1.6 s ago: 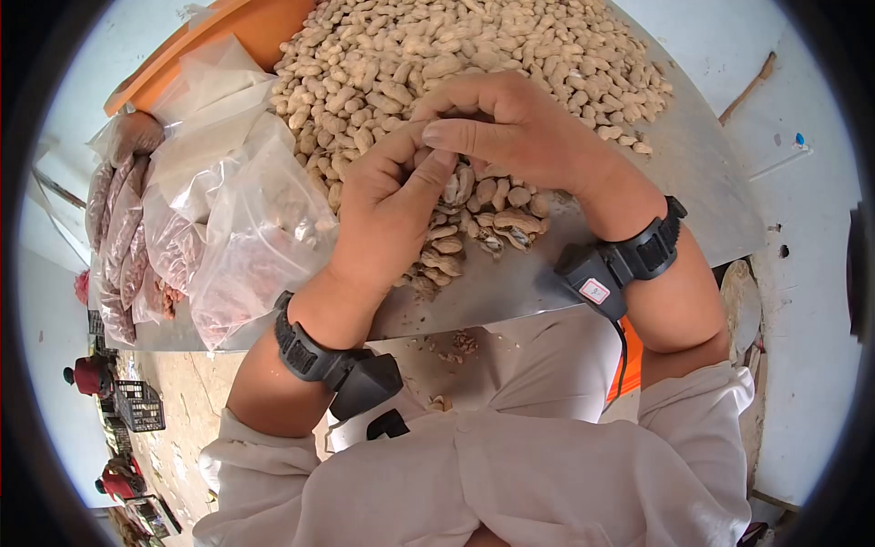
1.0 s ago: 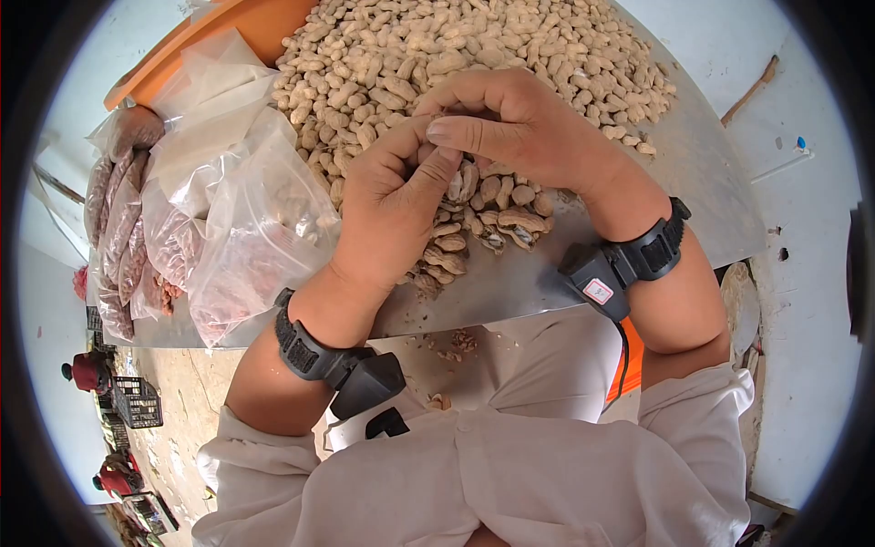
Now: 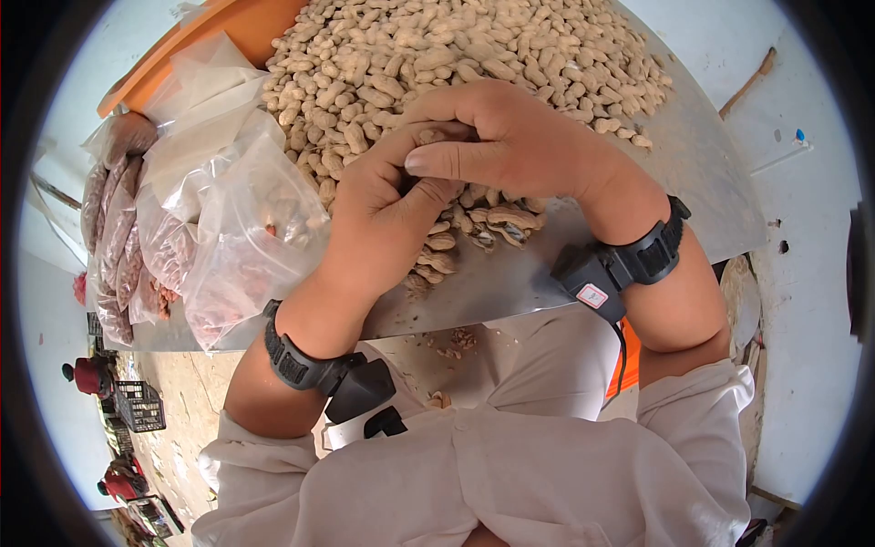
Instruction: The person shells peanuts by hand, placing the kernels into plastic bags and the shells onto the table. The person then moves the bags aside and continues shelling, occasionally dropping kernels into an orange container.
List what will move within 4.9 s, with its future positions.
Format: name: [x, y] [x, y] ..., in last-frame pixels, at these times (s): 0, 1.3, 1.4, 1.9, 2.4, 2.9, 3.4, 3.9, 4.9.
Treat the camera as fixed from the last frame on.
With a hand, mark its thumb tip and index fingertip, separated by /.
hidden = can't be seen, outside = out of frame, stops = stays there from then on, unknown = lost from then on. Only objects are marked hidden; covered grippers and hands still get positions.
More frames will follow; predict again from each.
small brown peanut pod: [432, 135] [432, 139] [432, 139] [433, 141] [434, 141] [433, 141] [434, 142] [436, 143] [439, 152]
left hand: [455, 165]/[469, 148] [458, 170]/[467, 152] [457, 169]/[466, 151] [459, 170]/[464, 156] [459, 173]/[464, 155] [458, 172]/[465, 156] [462, 170]/[463, 160] [462, 169]/[469, 146] [469, 181]/[474, 153]
right hand: [419, 160]/[415, 144] [423, 167]/[420, 147] [422, 167]/[419, 147] [423, 169]/[419, 142] [427, 172]/[422, 143] [425, 169]/[421, 142] [425, 169]/[421, 145] [428, 171]/[430, 151] [432, 180]/[447, 157]

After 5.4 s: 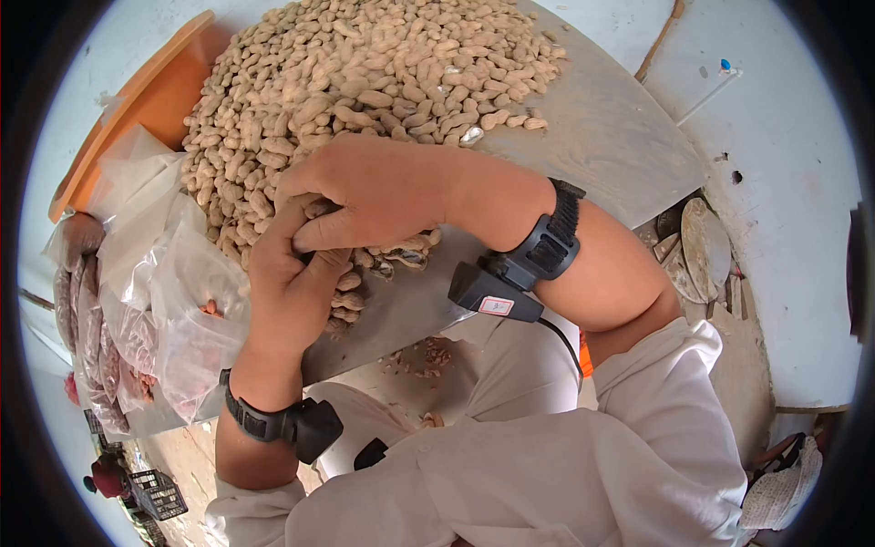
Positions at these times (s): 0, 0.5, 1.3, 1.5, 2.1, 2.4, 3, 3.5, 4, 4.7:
small brown peanut pod: [317, 209] [301, 190] [274, 157] [275, 170] [272, 185] [270, 176] [271, 181] [267, 184] [270, 184] [271, 190]
left hand: [345, 234]/[346, 203] [306, 206]/[315, 176] [270, 196]/[275, 175] [271, 198]/[283, 179] [262, 194]/[274, 175] [269, 194]/[273, 174] [272, 197]/[269, 177] [264, 203]/[268, 175] [264, 204]/[269, 177] [265, 207]/[275, 178]
right hand: [313, 234]/[321, 212] [283, 209]/[277, 196] [287, 152]/[264, 138] [285, 173]/[271, 151] [278, 187]/[268, 171] [283, 179]/[276, 172] [285, 194]/[292, 177] [283, 198]/[307, 199] [280, 207]/[306, 205] [281, 212]/[303, 205]

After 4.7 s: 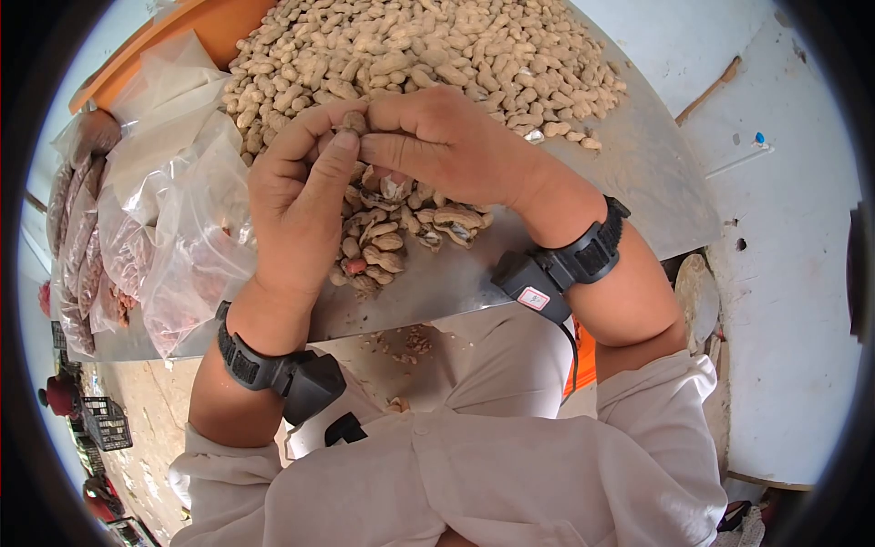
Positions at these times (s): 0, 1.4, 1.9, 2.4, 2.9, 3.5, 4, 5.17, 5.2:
small brown peanut pod: [353, 123] [358, 130] [360, 128] [360, 128] [358, 120] [350, 113] [343, 113] [481, 170] [481, 175]
left hand: [344, 137]/[362, 112] [363, 143]/[370, 112] [363, 145]/[365, 108] [364, 148]/[368, 106] [365, 139]/[367, 103] [349, 126]/[361, 98] [335, 127]/[346, 118] [262, 169]/[283, 118] [250, 192]/[272, 135]
right hand: [358, 148]/[375, 150] [370, 159]/[389, 148] [370, 159]/[394, 150] [373, 159]/[390, 149] [367, 152]/[380, 139] [358, 141]/[353, 140] [355, 143]/[368, 156] [486, 181]/[487, 179] [490, 187]/[490, 185]

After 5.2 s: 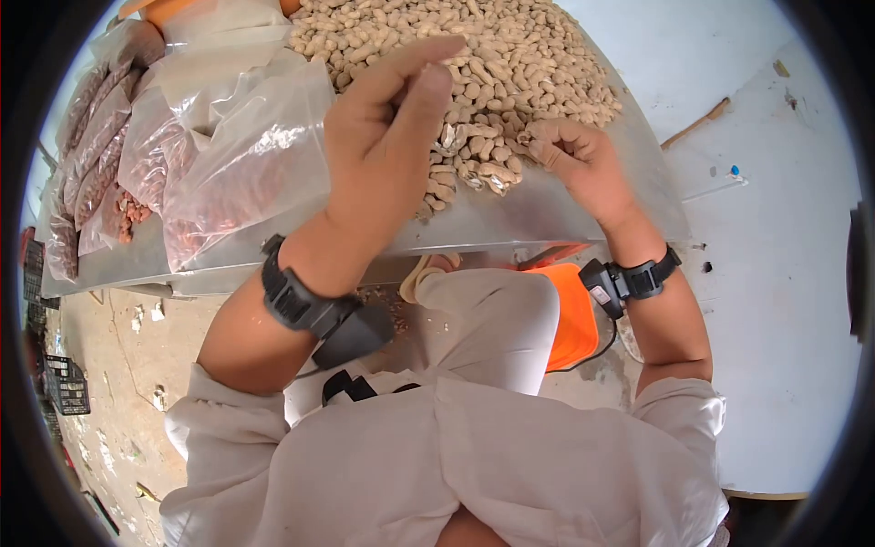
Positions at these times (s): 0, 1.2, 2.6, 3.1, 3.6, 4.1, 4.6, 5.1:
small brown peanut pod: [528, 139] [533, 186] [647, 288] hidden hidden hidden hidden hidden
left hand: [440, 79]/[460, 55] [335, 297]/[342, 296] [337, 308]/[346, 307] [288, 216]/[311, 248] [364, 150]/[337, 143] [415, 178]/[418, 168] [420, 188]/[427, 181] [379, 109]/[390, 106]
right hand: [533, 148]/[532, 148] [534, 199]/[529, 177] [650, 295]/[650, 285] [564, 330]/[569, 318] [568, 357]/[569, 349] [550, 355]/[552, 346] [554, 362]/[554, 354] [551, 366]/[551, 359]

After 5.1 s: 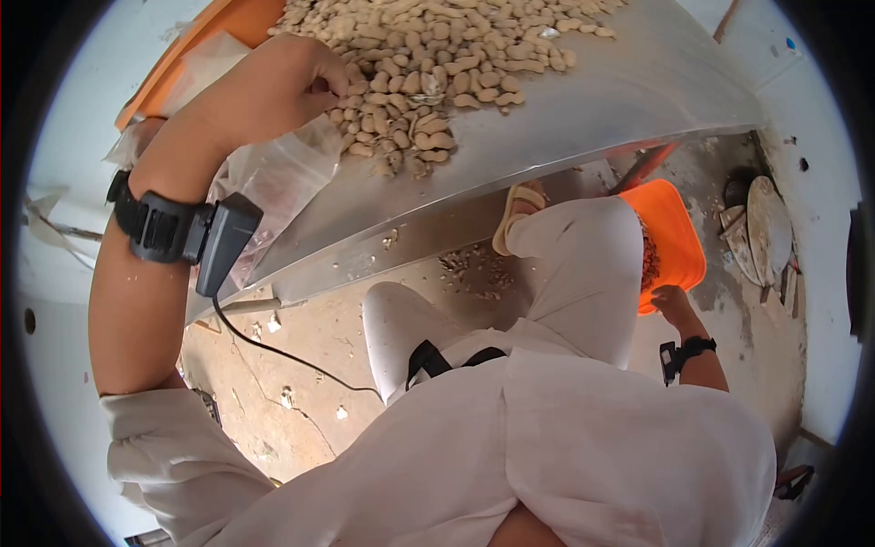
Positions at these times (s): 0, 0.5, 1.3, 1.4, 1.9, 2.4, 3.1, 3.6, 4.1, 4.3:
left hand: [322, 100]/[333, 92] [329, 85]/[331, 78] [449, 145]/[449, 125] [455, 124]/[449, 108] [493, 121]/[481, 109] [502, 118]/[494, 111] [490, 98]/[485, 74] [500, 100]/[494, 85] [502, 118]/[491, 113] [498, 112]/[489, 108]
right hand: [654, 302]/[653, 294] [666, 291]/[666, 286] [484, 125]/[464, 117] [481, 93]/[464, 90] [573, 71]/[566, 71] outside [407, 8]/[409, 1] outside outside outside

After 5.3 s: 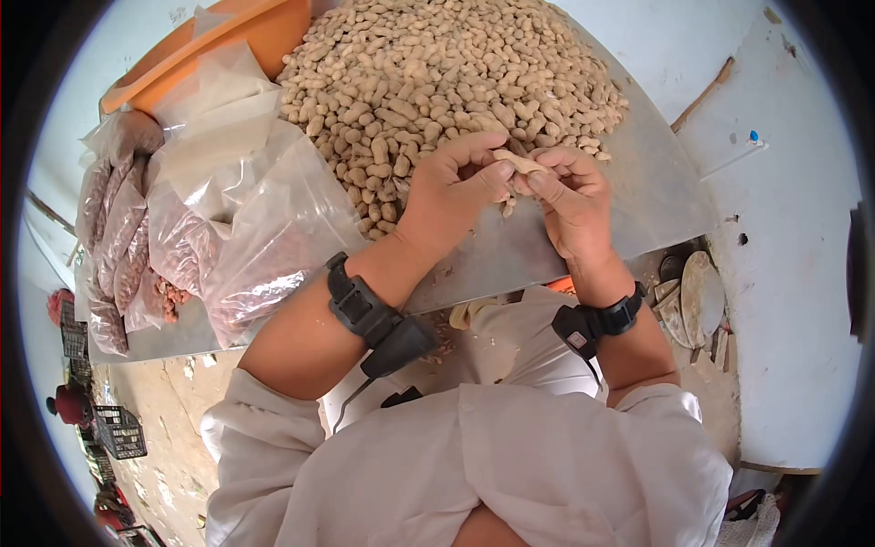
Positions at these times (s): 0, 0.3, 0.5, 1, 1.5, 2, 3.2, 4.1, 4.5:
long pale peanut pod: [520, 163] [515, 172] [517, 174] [516, 177] [507, 175] [510, 175] [520, 162] [523, 165] [514, 173]
left hand: [506, 169]/[507, 149] [509, 172]/[514, 163] [509, 179]/[514, 169] [506, 180]/[513, 174] [507, 187]/[507, 156] [510, 191]/[513, 158] [500, 186]/[504, 176] [493, 195]/[512, 180] [495, 184]/[505, 176]
right hand: [536, 175]/[538, 155] [531, 177]/[520, 163] [537, 173]/[516, 167] [533, 168]/[518, 173] [520, 177]/[512, 181] [525, 169]/[515, 184] [537, 165]/[523, 170] [540, 164]/[523, 174] [537, 171]/[512, 173]

